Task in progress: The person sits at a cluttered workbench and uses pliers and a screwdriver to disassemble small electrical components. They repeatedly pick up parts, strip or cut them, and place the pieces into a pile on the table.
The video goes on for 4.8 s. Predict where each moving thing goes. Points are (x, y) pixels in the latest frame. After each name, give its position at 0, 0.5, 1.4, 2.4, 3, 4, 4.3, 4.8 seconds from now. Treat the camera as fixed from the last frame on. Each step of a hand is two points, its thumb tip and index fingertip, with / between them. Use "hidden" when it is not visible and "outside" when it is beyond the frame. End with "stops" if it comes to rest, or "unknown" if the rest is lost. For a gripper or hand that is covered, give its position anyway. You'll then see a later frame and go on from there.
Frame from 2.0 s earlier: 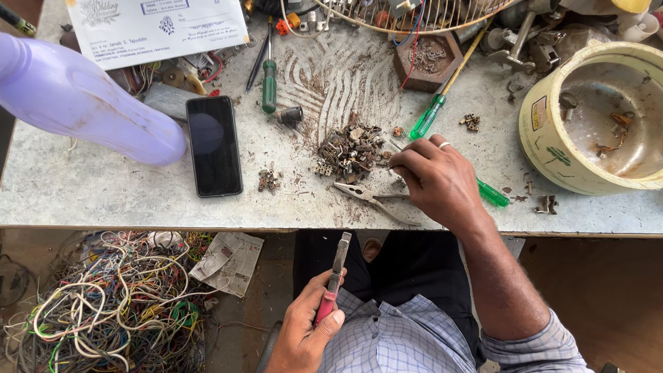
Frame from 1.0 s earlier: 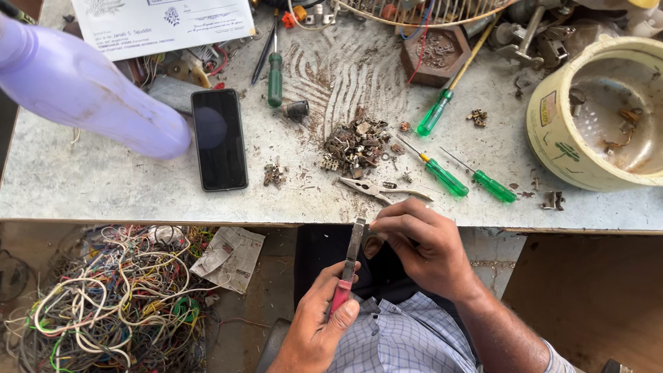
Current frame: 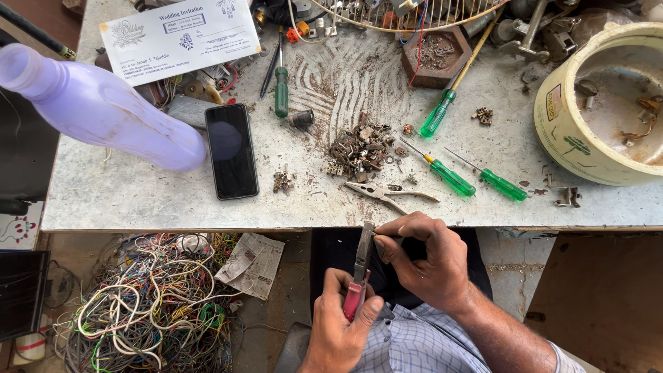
red-handled combination pliers: (358, 280) (355, 284) (317, 274) (309, 279) (318, 280) (295, 305) (293, 311) (303, 306)
bare metal needle-nose pliers: (385, 196) (385, 196) (413, 193) (353, 283) (359, 280) (436, 237) (457, 225) (447, 194)
small metal electrical contact: (371, 227) (367, 232) (311, 223) (329, 261) (341, 265) hidden hidden (282, 254)
left hand: (379, 295)/(361, 290) (389, 308)/(370, 302) (350, 282)/(333, 289) (316, 272)/(302, 272) (320, 263)/(307, 274) (318, 297)/(311, 304) (333, 309)/(310, 304) (339, 312)/(323, 308)
right hand: (378, 240)/(402, 228) (386, 241)/(408, 233) (424, 214)/(429, 186) (347, 298)/(347, 302) (363, 285)/(364, 313) (541, 245)/(520, 257) (451, 233)/(454, 240) (451, 210)/(455, 187)

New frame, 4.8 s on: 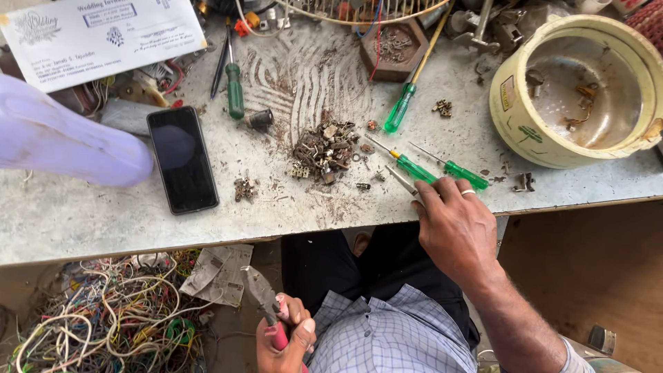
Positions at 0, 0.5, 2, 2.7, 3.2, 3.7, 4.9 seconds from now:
red-handled combination pliers: (273, 321) (283, 319) (290, 310) (317, 292) (319, 299) (310, 297) (303, 276)
bare metal needle-nose pliers: (412, 191) (408, 172) stops
small metal electrical contact: (246, 268) (266, 267) (294, 258) (322, 236) (337, 244) hidden hidden
left hand: (313, 322)/(295, 319) (319, 330)/(299, 321) (317, 322)/(306, 316) (339, 321)/(327, 315) (338, 330)/(341, 297) (328, 326)/(334, 294) (325, 291)/(330, 270)
right hand: (417, 207)/(420, 183) (414, 190)/(416, 164) (442, 138)/(445, 134) (351, 250)/(347, 237) (340, 251)/(345, 246) (421, 191)/(412, 187) outside

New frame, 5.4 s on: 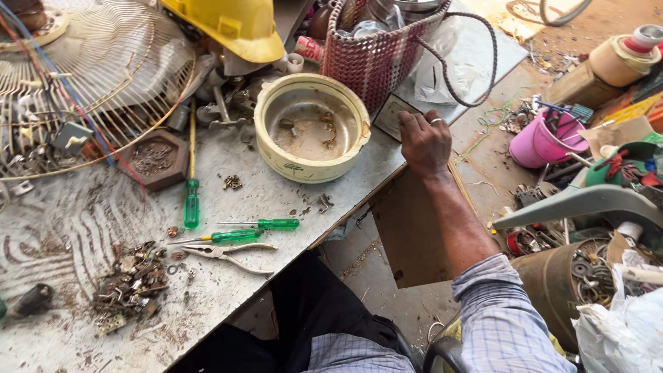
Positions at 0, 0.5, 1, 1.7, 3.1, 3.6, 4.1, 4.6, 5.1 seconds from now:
right hand: (400, 122)/(401, 113) (396, 121)/(398, 114) (243, 202)/(240, 193) (231, 178)/(215, 168) outside outside outside outside outside

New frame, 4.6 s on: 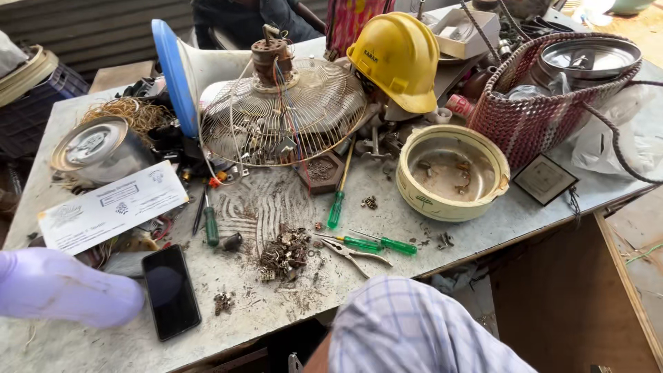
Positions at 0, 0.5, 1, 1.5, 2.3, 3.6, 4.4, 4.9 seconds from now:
red-handled combination pliers: (295, 365) outside outside outside outside stops
small metal terminal with screw: hidden hidden hidden hidden (305, 297) (302, 310) (311, 315) (308, 320)
left hand: (318, 359)/(316, 345) outside outside outside outside outside stops
right hand: outside outside (335, 276)/(329, 269) (311, 273)/(302, 265) (312, 298)/(304, 287) (309, 317)/(299, 301) (320, 307)/(312, 314) (318, 322)/(306, 311)

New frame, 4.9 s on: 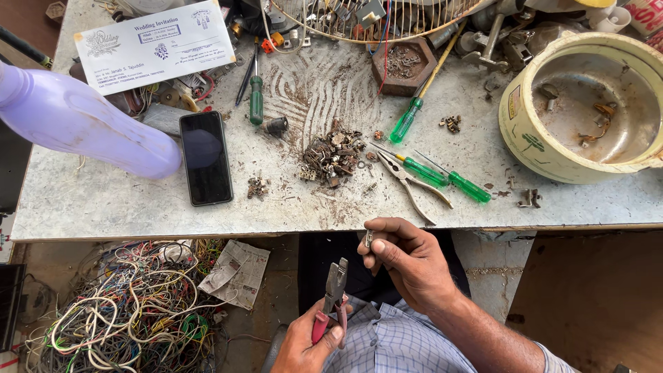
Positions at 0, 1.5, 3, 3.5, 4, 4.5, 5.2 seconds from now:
red-handled combination pliers: (329, 307) (331, 301) (328, 280) (337, 266) stops
small green screwdriver with plain steel shaft: (459, 181) (459, 181) (459, 181) (459, 180) (379, 241) (376, 239) (385, 236)
small metal terminal with screw: (369, 238) (351, 254) (332, 231) (345, 218) (351, 221) stops
left hand: (339, 326)/(339, 297) (339, 315)/(333, 286) (355, 292)/(334, 294) (355, 277)/(341, 281) (357, 279)/(338, 269) (355, 280)/(339, 270) (346, 279)/(334, 266)
right hand: (381, 245)/(369, 228) (370, 271)/(360, 261) (447, 191)/(446, 184) (463, 190)/(465, 167) (394, 257)/(383, 233) (391, 255)/(378, 235) (409, 258)/(379, 226)

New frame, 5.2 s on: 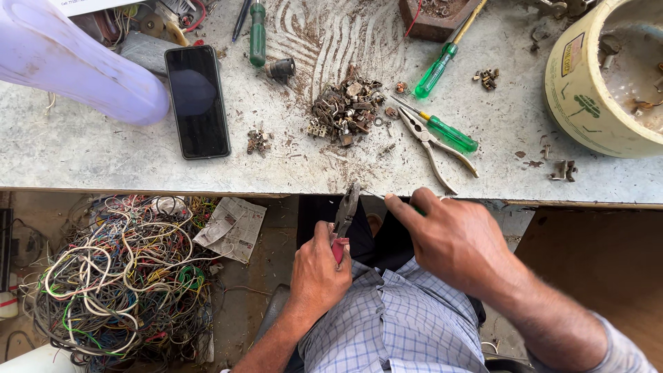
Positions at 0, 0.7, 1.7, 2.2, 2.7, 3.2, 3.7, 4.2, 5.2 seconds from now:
red-handled combination pliers: (341, 232) (338, 232) (337, 232) (337, 232) (336, 232) (336, 232) (333, 232) (338, 246) (332, 250)
small green screwdriver with plain steel shaft: (406, 206) (398, 222) (396, 220) (399, 217) (401, 219) (404, 225) (408, 210) (395, 225) (408, 199)
small metal terminal with screw: (355, 186) (354, 186) (352, 187) (351, 187) (351, 187) (350, 187) (348, 187) (351, 198) (349, 203)
left hand: (346, 246)/(334, 232) (343, 249)/(332, 232) (342, 247)/(332, 234) (342, 247)/(333, 235) (341, 248)/(331, 234) (340, 249)/(330, 232) (338, 250)/(328, 233) (344, 256)/(337, 243) (343, 274)/(333, 271)
right hand: (419, 230)/(389, 193) (406, 238)/(386, 203) (402, 235)/(381, 206) (403, 234)/(384, 206) (395, 230)/(383, 205) (400, 235)/(381, 206) (411, 221)/(381, 190) (394, 240)/(371, 203) (406, 187)/(400, 170)

